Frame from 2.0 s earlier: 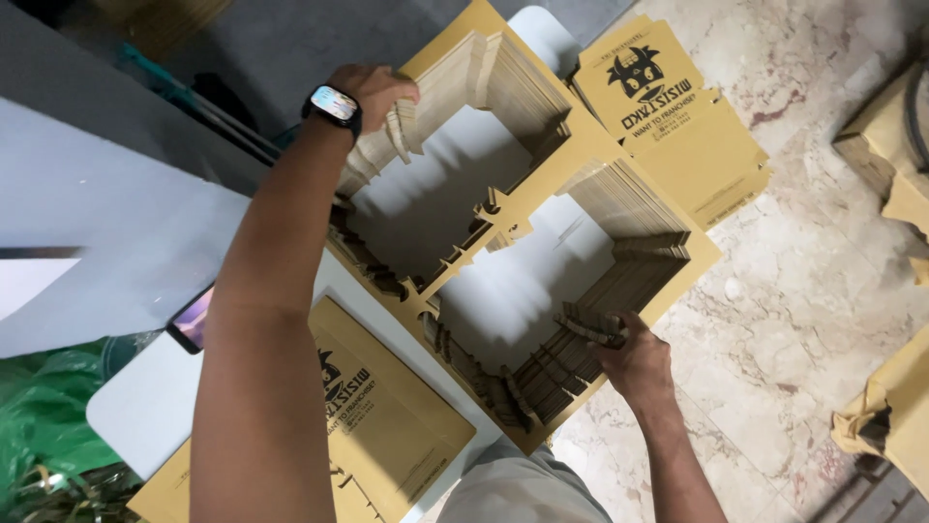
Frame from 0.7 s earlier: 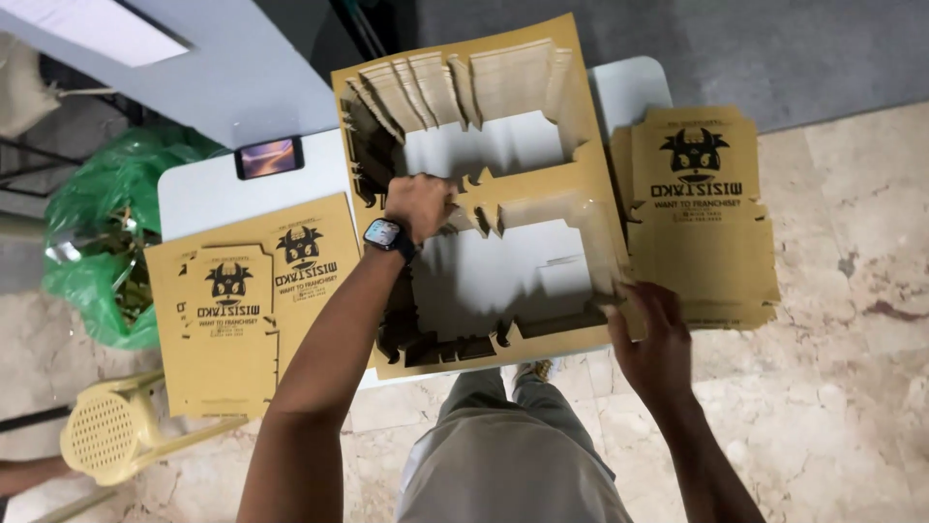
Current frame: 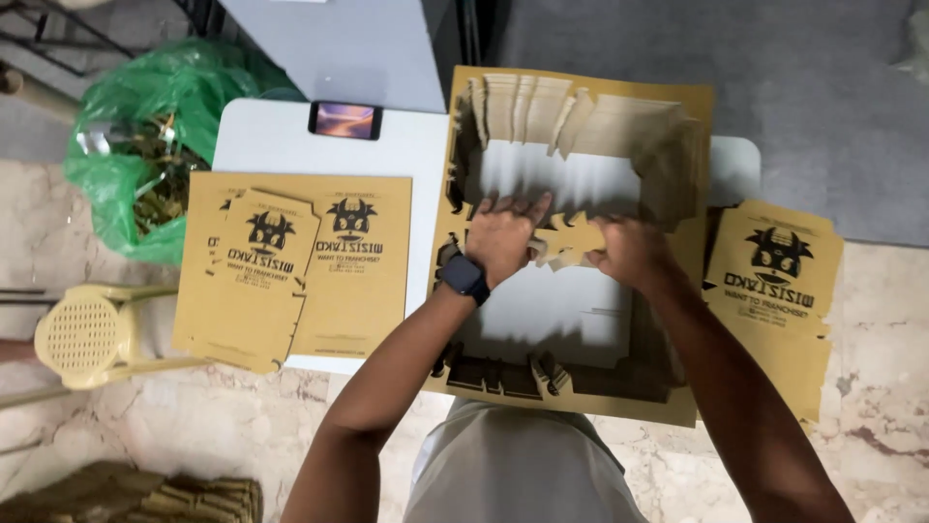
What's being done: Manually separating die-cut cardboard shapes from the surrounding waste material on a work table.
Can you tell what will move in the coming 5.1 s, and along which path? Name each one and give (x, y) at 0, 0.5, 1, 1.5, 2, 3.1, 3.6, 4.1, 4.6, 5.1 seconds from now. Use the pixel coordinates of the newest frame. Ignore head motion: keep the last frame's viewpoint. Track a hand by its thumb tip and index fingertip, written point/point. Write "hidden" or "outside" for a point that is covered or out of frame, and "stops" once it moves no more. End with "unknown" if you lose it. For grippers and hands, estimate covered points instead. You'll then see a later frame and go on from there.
left hand: (541, 248)/(546, 207) (460, 153)/(441, 151) (493, 181)/(462, 152) (485, 233)/(486, 222) (458, 252)/(425, 238) (433, 249)/(433, 250) (436, 249)/(430, 243) (441, 247)/(436, 239) (427, 238)/(427, 244) (445, 240)/(434, 227)
right hand: (590, 256)/(595, 227) (598, 259)/(595, 221) (619, 261)/(614, 222) (623, 264)/(617, 220) (704, 185)/(746, 164) (698, 197)/(710, 197) (688, 187)/(711, 190) (694, 201)/(708, 203) (694, 201)/(706, 193) (688, 200)/(710, 181)

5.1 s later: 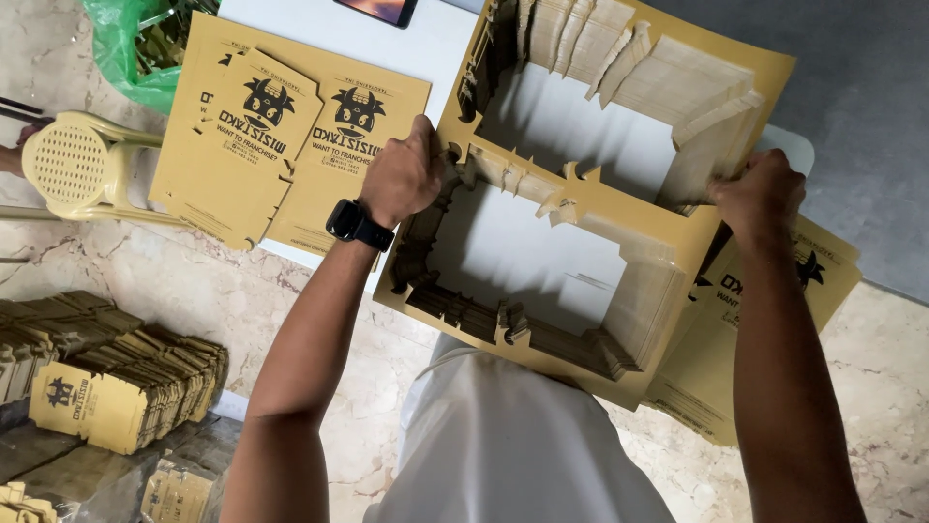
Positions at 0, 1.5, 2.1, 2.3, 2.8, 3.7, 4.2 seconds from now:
left hand: (436, 159)/(428, 142) (482, 176)/(489, 151) (484, 171)/(478, 173) (481, 171)/(500, 150) (477, 167)/(436, 79) (467, 173)/(445, 117) (420, 293)/(404, 227)
right hand: (710, 186)/(740, 172) (641, 244)/(657, 197) (645, 238)/(652, 201) (646, 241)/(650, 199) (646, 242)/(647, 200) (645, 242)/(653, 199) (601, 322)/(613, 282)

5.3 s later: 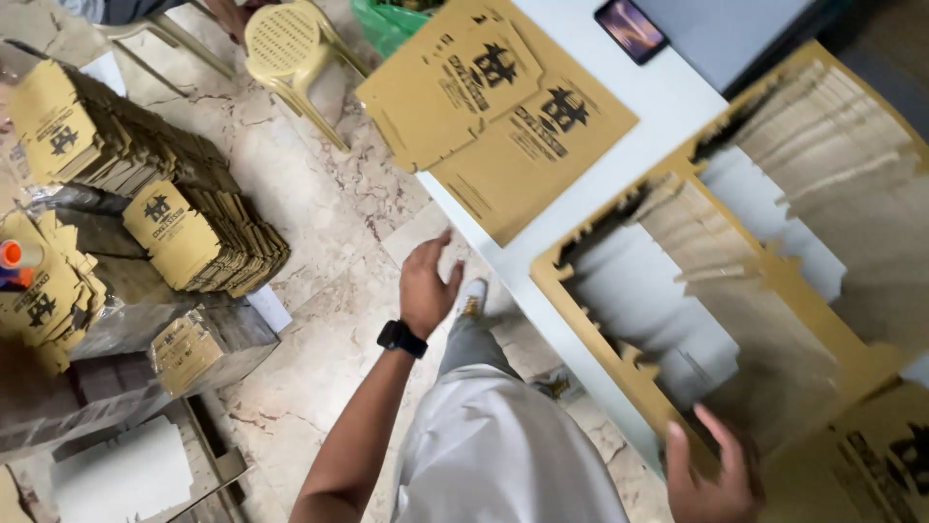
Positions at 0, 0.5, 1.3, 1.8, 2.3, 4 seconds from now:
small bunch of die-cut printed box blanks: (457, 94) (449, 89) (416, 26) (553, 233) outside hidden
left hand: (460, 262)/(449, 231) (394, 134)/(397, 153) (411, 33)/(404, 74) unknown
right hand: (673, 421)/(696, 409) (495, 361)/(507, 352) (419, 339)/(434, 326) (558, 454)/(627, 391) outside (513, 394)/(524, 385)

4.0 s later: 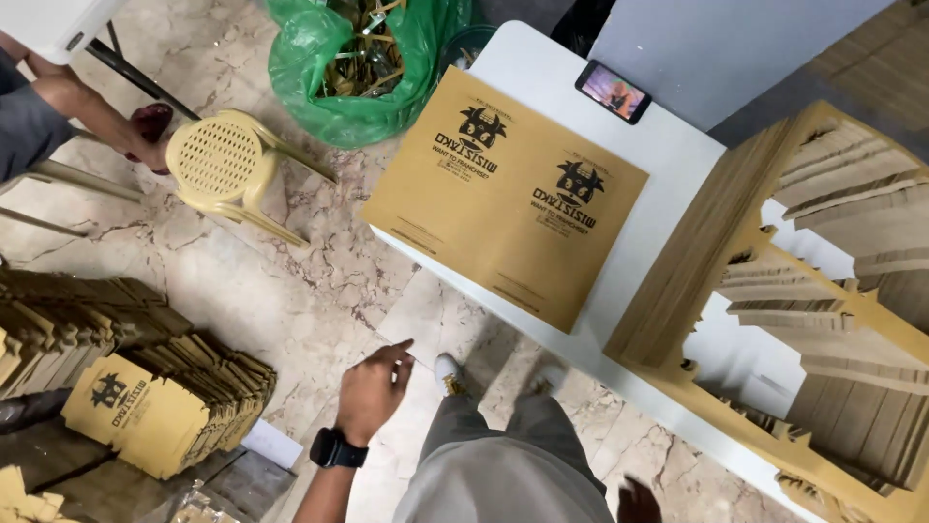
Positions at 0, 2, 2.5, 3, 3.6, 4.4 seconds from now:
rectangular cardboard sheets with two printed logos: (505, 199) (501, 190) (493, 193) (485, 196) (481, 183) (477, 187)
right hand: (618, 466)/(620, 451) (558, 326)/(534, 337) unknown

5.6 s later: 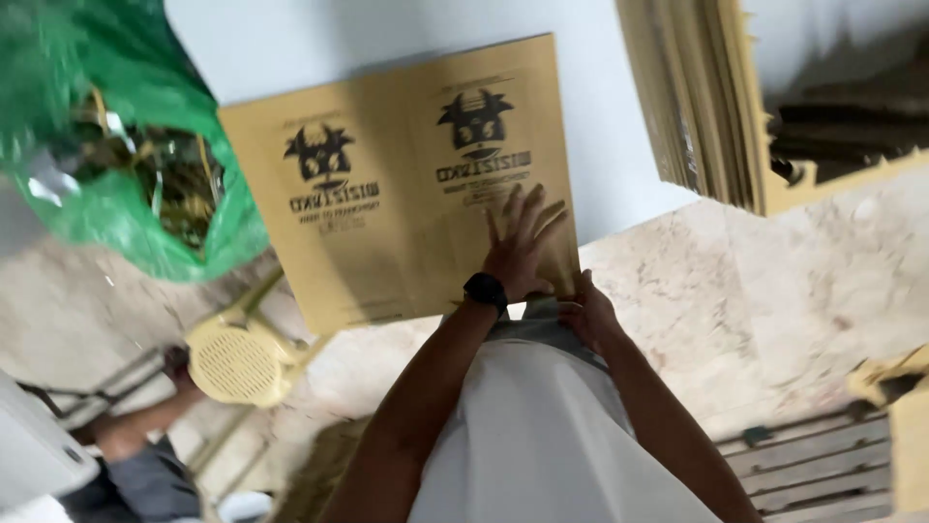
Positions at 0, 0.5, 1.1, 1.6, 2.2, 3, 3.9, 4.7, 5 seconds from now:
rectangular cardboard sheets with two printed logos: (406, 186) (432, 184) (435, 183) (423, 177) (413, 183) (413, 200) (410, 164) (404, 198) (419, 207)
left hand: (551, 287)/(559, 212) (561, 291)/(565, 203) (554, 277)/(565, 201) (561, 274)/(562, 200) (550, 273)/(565, 197) (570, 208)/(503, 164) outside (637, 182)/(601, 79) (569, 251)/(514, 168)
right hand: (589, 266)/(573, 279) (582, 270)/(555, 297) (581, 267)/(564, 296) (553, 266)/(557, 292) (558, 276)/(565, 293) (567, 217)/(571, 219) (569, 228)/(564, 214) (569, 247)/(575, 250) (572, 265)/(586, 267)

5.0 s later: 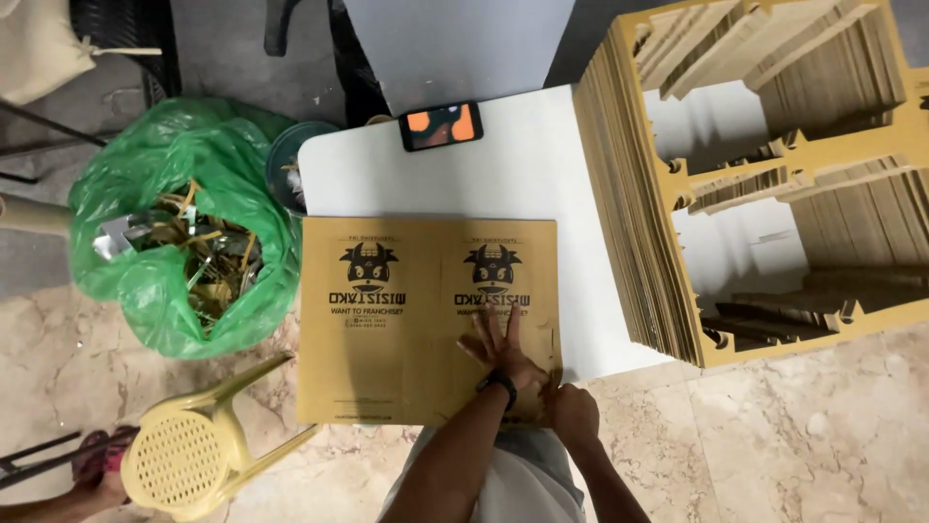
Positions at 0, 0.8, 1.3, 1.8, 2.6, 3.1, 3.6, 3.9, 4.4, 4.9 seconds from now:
left hand: (548, 381)/(512, 305) (546, 379)/(514, 304) (538, 385)/(524, 312) (532, 392)/(538, 331) (473, 323)/(434, 291) (473, 322)/(434, 291) (474, 325)/(434, 294) (475, 325)/(435, 293) (539, 268)/(483, 228) (543, 258)/(488, 222)
right hand: (548, 404)/(560, 409) (541, 399)/(552, 416) (542, 397)/(550, 424) (531, 388)/(540, 411) (543, 277)/(562, 285) (535, 276)/(555, 279) (537, 272)/(554, 276) (540, 270)/(552, 273) (551, 263)/(552, 263) (552, 262)/(551, 265)

